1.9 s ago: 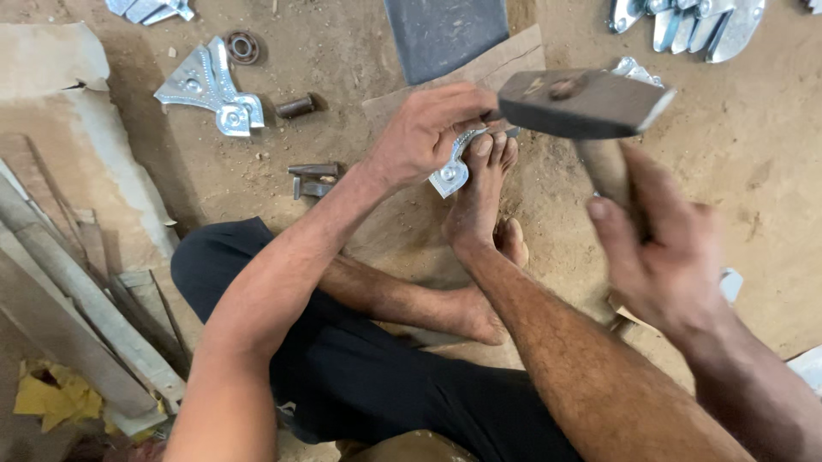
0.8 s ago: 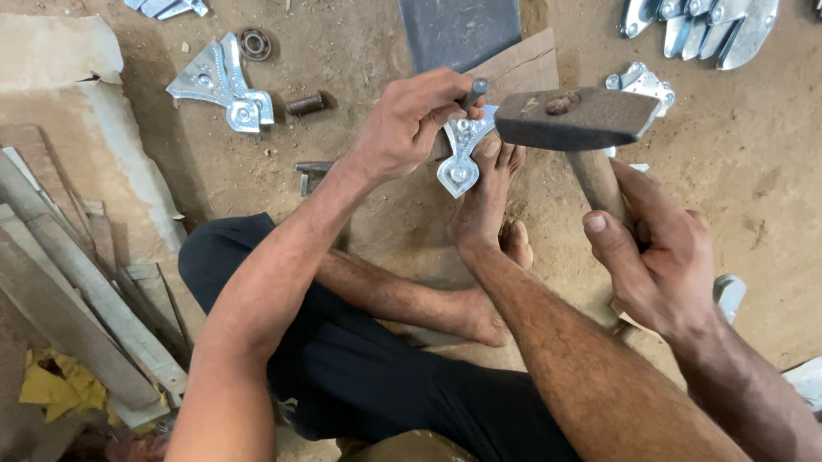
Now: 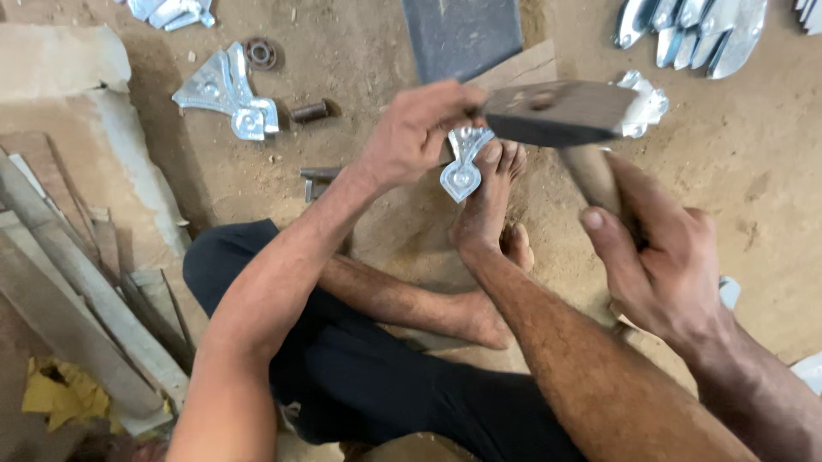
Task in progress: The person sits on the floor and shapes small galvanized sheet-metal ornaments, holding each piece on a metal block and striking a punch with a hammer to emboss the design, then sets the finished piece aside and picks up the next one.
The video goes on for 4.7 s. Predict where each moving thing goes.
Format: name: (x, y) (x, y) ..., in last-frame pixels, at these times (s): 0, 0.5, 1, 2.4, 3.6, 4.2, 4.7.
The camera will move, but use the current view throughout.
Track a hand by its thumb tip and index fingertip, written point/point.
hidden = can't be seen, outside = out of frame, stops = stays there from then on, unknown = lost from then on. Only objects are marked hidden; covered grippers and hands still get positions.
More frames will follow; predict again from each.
large steel hammer with wooden handle: (574, 141) (560, 132) (784, 199) (550, 232) (556, 233) (638, 183) (657, 190)
dark steel punch: (475, 109) (474, 106) (480, 105) (171, 36) (474, 79) (492, 111) (482, 87)
embossed metal ornament with spade tip: (465, 157) (465, 157) (465, 157) (239, 96) (226, 96) stops
embossed metal ornament with spade tip: (620, 172) (620, 172) (620, 172) (621, 163) (477, 139) (472, 149) (472, 149)
left hand: (451, 115)/(482, 97) (448, 114)/(481, 95) (447, 112)/(481, 97) (217, 60)/(176, 42) (467, 105)/(490, 88) (458, 123)/(493, 102) (470, 107)/(493, 98)
right hand: (599, 213)/(609, 166) (591, 197)/(601, 147) (691, 252)/(664, 250) (613, 171)/(620, 160) (555, 252)/(568, 235) (629, 220)/(633, 175) (662, 243)/(662, 240)

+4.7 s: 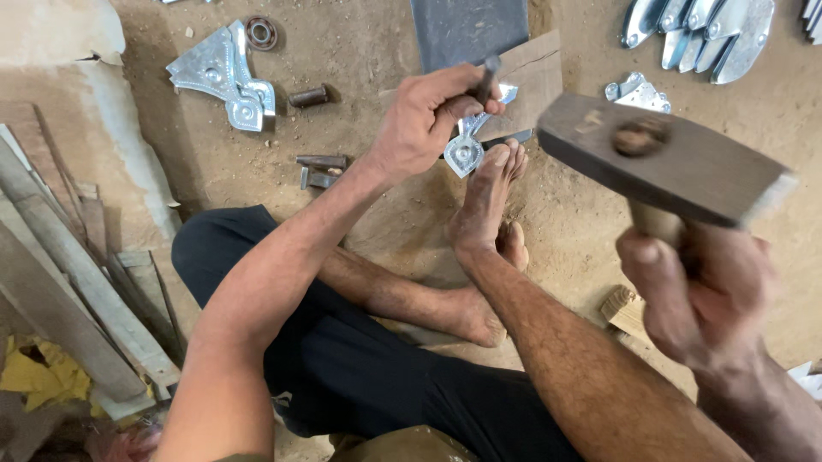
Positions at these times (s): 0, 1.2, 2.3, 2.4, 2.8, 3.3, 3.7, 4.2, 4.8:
large steel hammer with wooden handle: (655, 193) (602, 140) (597, 188) (589, 188) (600, 155) (581, 162) (797, 208) (577, 171) (666, 171)
dark steel punch: (485, 81) (486, 84) (492, 96) (499, 102) (503, 118) (499, 108) (504, 113) (473, 79) (488, 102)
left hand: (472, 101)/(496, 93) (459, 100)/(487, 80) (474, 111)/(495, 99) (471, 113)/(498, 95) (460, 122)/(501, 105) (464, 121)/(499, 105) (464, 122)/(503, 105) (462, 98)/(477, 93) (449, 107)/(481, 93)
right hand: (658, 246)/(658, 243) (611, 207)/(597, 179) (593, 229)/(581, 200) (592, 228)/(584, 196) (623, 218)/(618, 188) (613, 226)/(605, 201) (706, 239)/(661, 174) (586, 223)/(574, 195) (613, 194)/(610, 163)

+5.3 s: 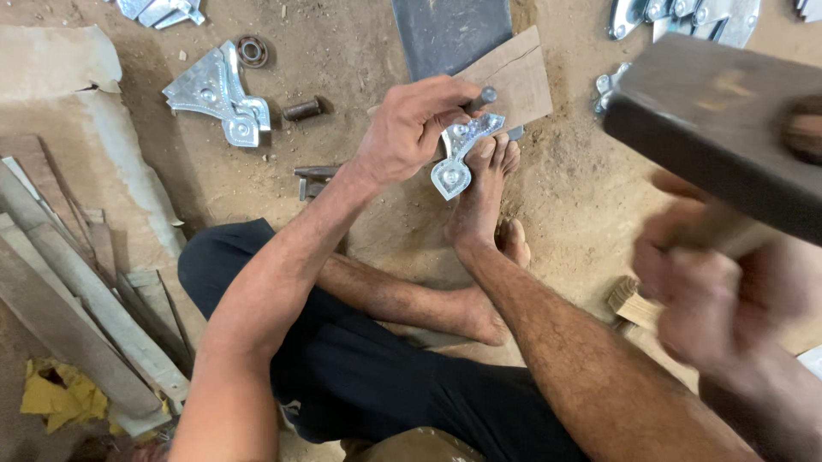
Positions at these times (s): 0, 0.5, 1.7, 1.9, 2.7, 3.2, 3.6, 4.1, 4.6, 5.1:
large steel hammer with wooden handle: (738, 173) (755, 179) (557, 234) (557, 234) (556, 229) (555, 225) (604, 218) (637, 163) (793, 187) (554, 195)
dark steel punch: (479, 101) (473, 99) (171, 61) (91, 53) (322, 74) (481, 89) (491, 107) (489, 108) (483, 114) (405, 65)
embossed metal ornament with spade tip: (459, 153) (459, 153) (268, 90) (202, 105) stops
shield-shaped metal plate: (616, 87) (616, 87) (617, 99) (615, 104) (463, 81) (460, 74) stops
thin brown wooden board: (475, 94) (475, 94) (475, 94) (475, 94) outside outside stops
left hand: (444, 113)/(474, 95) (440, 111)/(472, 90) (257, 94)/(206, 60) (178, 105)/(111, 77) unknown
right hand: (626, 206)/(621, 201) (651, 181)/(626, 122) (621, 103)/(657, 69) (621, 105)/(645, 84) (468, 146)/(464, 118) (552, 229)/(566, 216) (594, 238)/(591, 232) (602, 191)/(592, 192) (509, 169)/(522, 170) (546, 205)/(556, 208)

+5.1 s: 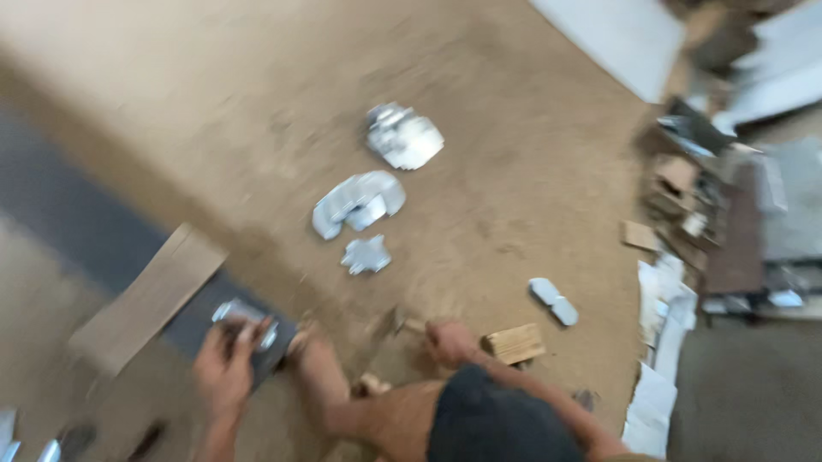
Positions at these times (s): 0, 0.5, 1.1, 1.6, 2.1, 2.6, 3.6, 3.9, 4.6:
large steel hammer with wooden handle: (411, 325) (389, 332) (383, 339) (391, 334) (394, 334) (408, 329) (364, 287) (316, 287) (318, 285)
dark steel punch: (231, 336) (169, 277) (214, 310) (255, 329) (256, 332) (251, 308) (258, 321) (267, 322) (273, 324)
left hand: (250, 322)/(252, 315) (272, 307)/(271, 300) (227, 307)/(223, 297) (234, 340)/(240, 313) (213, 358)/(230, 329) (242, 331)/(234, 309) (273, 319)/(273, 297) (281, 319)/(277, 297) (289, 320)/(286, 302)
right hand: (416, 334)/(426, 330) (385, 340)/(401, 339) (386, 351)/(398, 349) (398, 344)/(404, 340) (399, 346)/(407, 340) (411, 355)/(422, 354) (388, 309)/(397, 309) (345, 304)/(370, 299) (369, 296)/(388, 292)

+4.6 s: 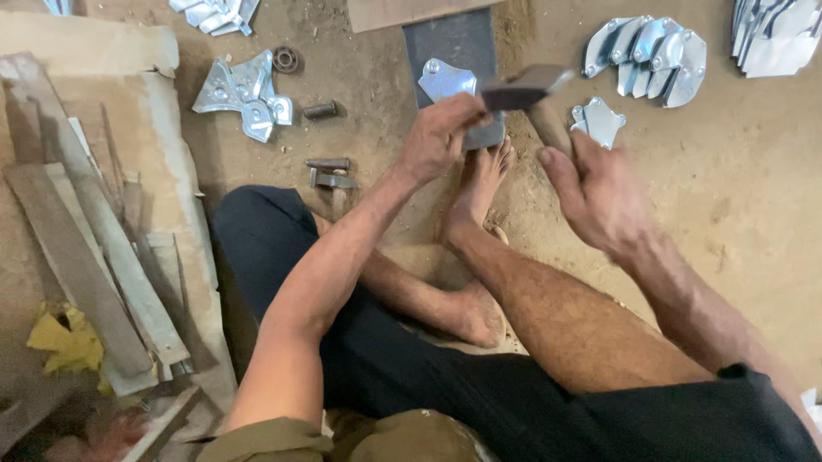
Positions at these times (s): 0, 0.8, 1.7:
large steel hammer with wooden handle: (539, 113) hidden (539, 235)
dark steel punch: (478, 113) (395, 263) (395, 263)
left hand: (471, 120)/(485, 101) (419, 210)/(419, 182) (434, 248)/(435, 234)
right hand: (575, 169)/(588, 180) (683, 283)/(698, 256) (712, 365)/(687, 341)

